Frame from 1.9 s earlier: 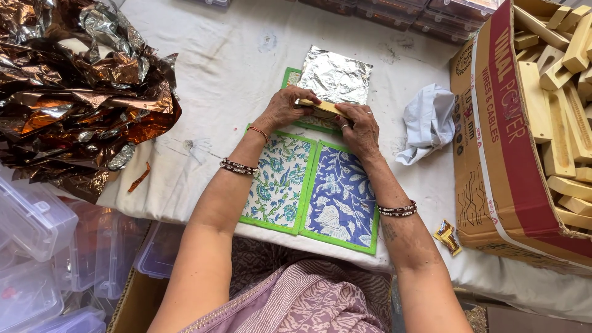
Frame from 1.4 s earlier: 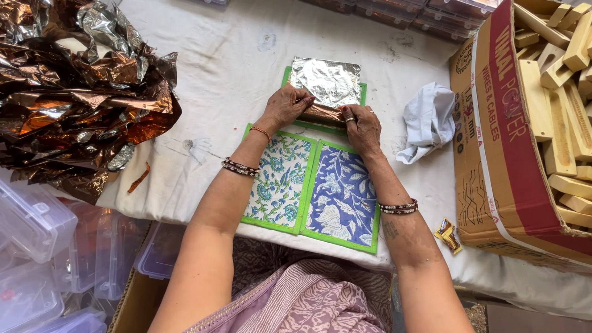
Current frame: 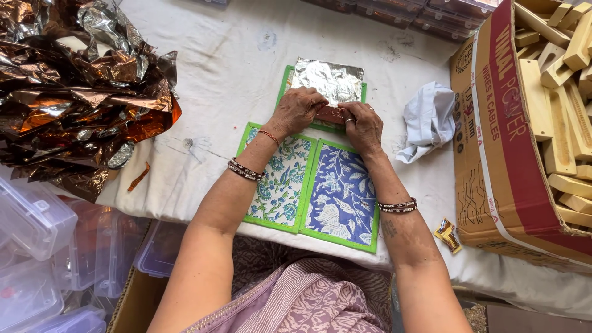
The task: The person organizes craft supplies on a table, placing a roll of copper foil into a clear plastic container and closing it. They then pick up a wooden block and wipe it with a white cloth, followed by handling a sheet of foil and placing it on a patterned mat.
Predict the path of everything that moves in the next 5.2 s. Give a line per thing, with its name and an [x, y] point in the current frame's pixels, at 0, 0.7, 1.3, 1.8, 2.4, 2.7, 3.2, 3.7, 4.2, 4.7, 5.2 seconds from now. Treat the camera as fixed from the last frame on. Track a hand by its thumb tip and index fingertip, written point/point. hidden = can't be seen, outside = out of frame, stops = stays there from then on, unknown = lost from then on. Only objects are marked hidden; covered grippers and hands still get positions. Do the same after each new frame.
copper and silver foil sheet: [328, 90] [329, 94] [329, 93] [328, 96] [326, 98] [326, 102] [328, 107] [326, 108] stops
left hand: [322, 105]/[323, 105] [319, 120]/[320, 108] [317, 115]/[322, 105] [314, 101]/[313, 103] [316, 117]/[318, 102] [316, 111]/[319, 103] [318, 107]/[317, 103] [313, 117]/[317, 103] [315, 105]/[313, 101] [314, 112]/[317, 99] [315, 105]/[313, 103]
right hand: [343, 111]/[341, 107] [358, 103]/[355, 105] [339, 115]/[339, 109] [342, 106]/[343, 111] [340, 112]/[347, 102] [340, 113]/[342, 108] [346, 106]/[349, 112] [339, 119]/[340, 110] [344, 106]/[345, 109] [340, 116]/[345, 107] [344, 108]/[346, 111]

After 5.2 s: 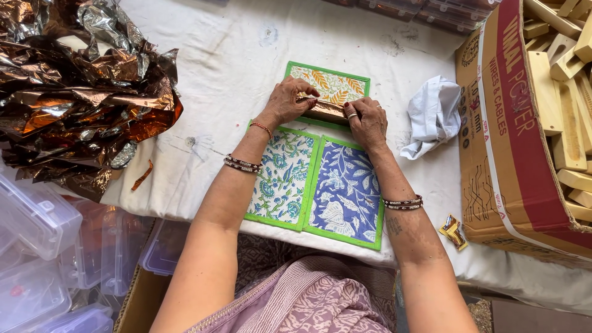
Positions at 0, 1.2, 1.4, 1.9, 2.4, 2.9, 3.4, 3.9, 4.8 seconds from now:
copper and silver foil sheet: [327, 109] [329, 108] [328, 105] [328, 106] [328, 105] [331, 100] [355, 69] [438, 62] [444, 66]
left hand: [316, 102]/[314, 100] [317, 102]/[317, 97] [314, 112]/[318, 97] [315, 102]/[317, 94] [311, 111]/[316, 95] [311, 100]/[315, 87] [308, 101]/[312, 88] [309, 103]/[311, 93] [310, 103]/[311, 95]
right hand: [346, 104]/[347, 108] [350, 102]/[348, 101] [342, 113]/[346, 100] [347, 104]/[346, 101] [345, 119]/[343, 99] [347, 114]/[345, 99] [365, 95]/[371, 81] [434, 85]/[442, 76] [423, 93]/[438, 85]

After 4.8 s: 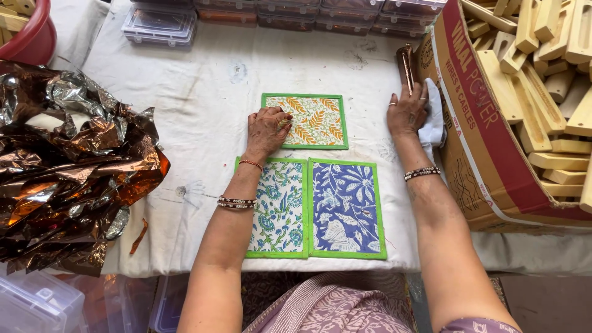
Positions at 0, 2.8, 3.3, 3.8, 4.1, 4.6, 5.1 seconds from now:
wooden block: hidden hidden hidden [532, 62] [324, 127] [303, 124] [304, 124]
wooden block: hidden hidden hidden [495, 55] [375, 172] [282, 133] [285, 132]
left hand: [290, 126]/[290, 118] [293, 126]/[293, 119] [291, 125]/[292, 118] [292, 126]/[292, 117] [283, 110]/[283, 101] [293, 131]/[291, 111] [293, 129]/[287, 98]

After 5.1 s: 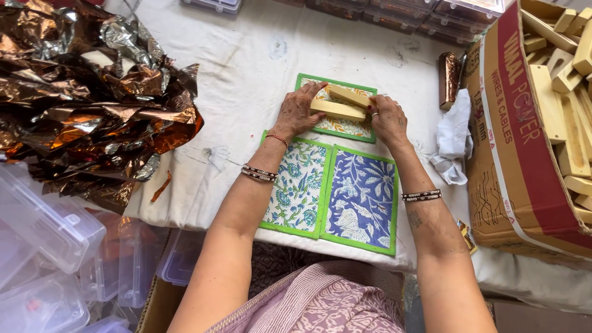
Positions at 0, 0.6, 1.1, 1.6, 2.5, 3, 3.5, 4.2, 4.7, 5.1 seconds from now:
wooden block: [337, 111] [338, 114] [340, 115] [340, 113] [340, 111] [337, 118] [363, 119] [368, 116] [347, 108] [344, 113]
wooden block: [349, 96] [336, 93] stops
white cloth: [454, 137] [460, 108] [439, 100] [343, 92] [372, 93] [364, 99] [325, 102] [332, 98] [372, 98] [367, 97]
left hand: [325, 114]/[326, 82] [322, 106]/[319, 83] [332, 104]/[325, 76] [337, 112]/[332, 106] [335, 123]/[330, 91] [331, 127]/[331, 85] [328, 123]/[324, 111] [330, 114]/[325, 111] stops
right hand: [373, 108]/[371, 99] [421, 130]/[436, 114] [429, 119]/[429, 109] [356, 114]/[361, 89] [380, 104]/[398, 90] [360, 115]/[365, 107] [328, 123]/[328, 108] [344, 113]/[345, 100] [382, 117]/[376, 101] [379, 121]/[370, 102]

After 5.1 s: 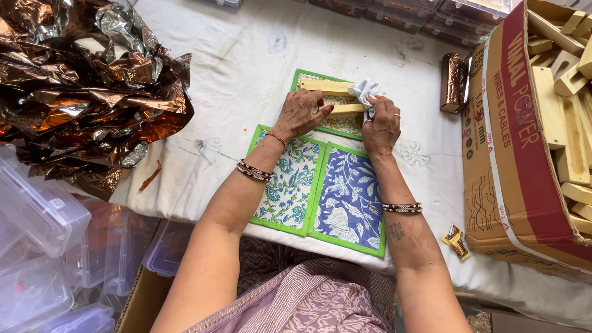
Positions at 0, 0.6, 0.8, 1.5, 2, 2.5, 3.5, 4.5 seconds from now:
wooden block: [343, 110] [351, 115] [341, 115] [341, 110] [342, 109] [362, 110] stops
wooden block: [330, 88] [330, 88] [330, 88] [330, 88] [330, 88] [330, 88] [350, 86] [350, 104]
white cloth: [365, 94] [387, 92] [367, 83] [372, 82] [375, 95] [333, 97] [395, 85] [349, 84]
left hand: [330, 109]/[321, 106] [338, 124]/[338, 111] [334, 124]/[334, 103] [327, 117]/[325, 102] [328, 116]/[325, 96] [327, 111]/[326, 90] [332, 99]/[324, 86] [339, 112]/[332, 102]
right hand: [379, 120]/[370, 100] [390, 114]/[394, 98] [376, 106]/[381, 91] [377, 106]/[379, 92] [375, 112]/[375, 102] [335, 114]/[337, 102] [394, 114]/[400, 97] [365, 103]/[370, 92]

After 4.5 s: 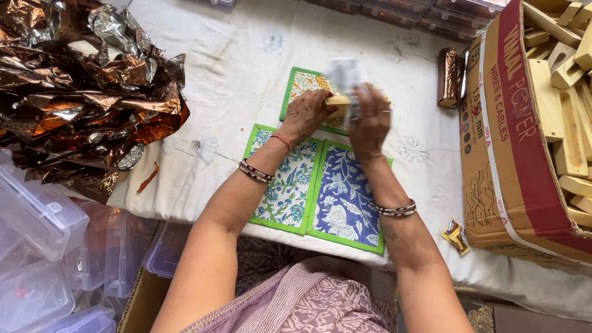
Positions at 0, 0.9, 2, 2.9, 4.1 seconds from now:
wooden block: [344, 100] [359, 98] [342, 99] [348, 101] [337, 106]
white cloth: [344, 80] [318, 93] [368, 91] [378, 89] [354, 85]
left hand: [335, 109]/[328, 99] [328, 117]/[325, 102] [332, 118]/[325, 97] [331, 116]/[327, 95] [332, 122]/[323, 103]
right hand: [361, 99]/[366, 88] [333, 111]/[333, 97] [374, 104]/[375, 95] [386, 107]/[391, 90] [368, 101]/[371, 88]

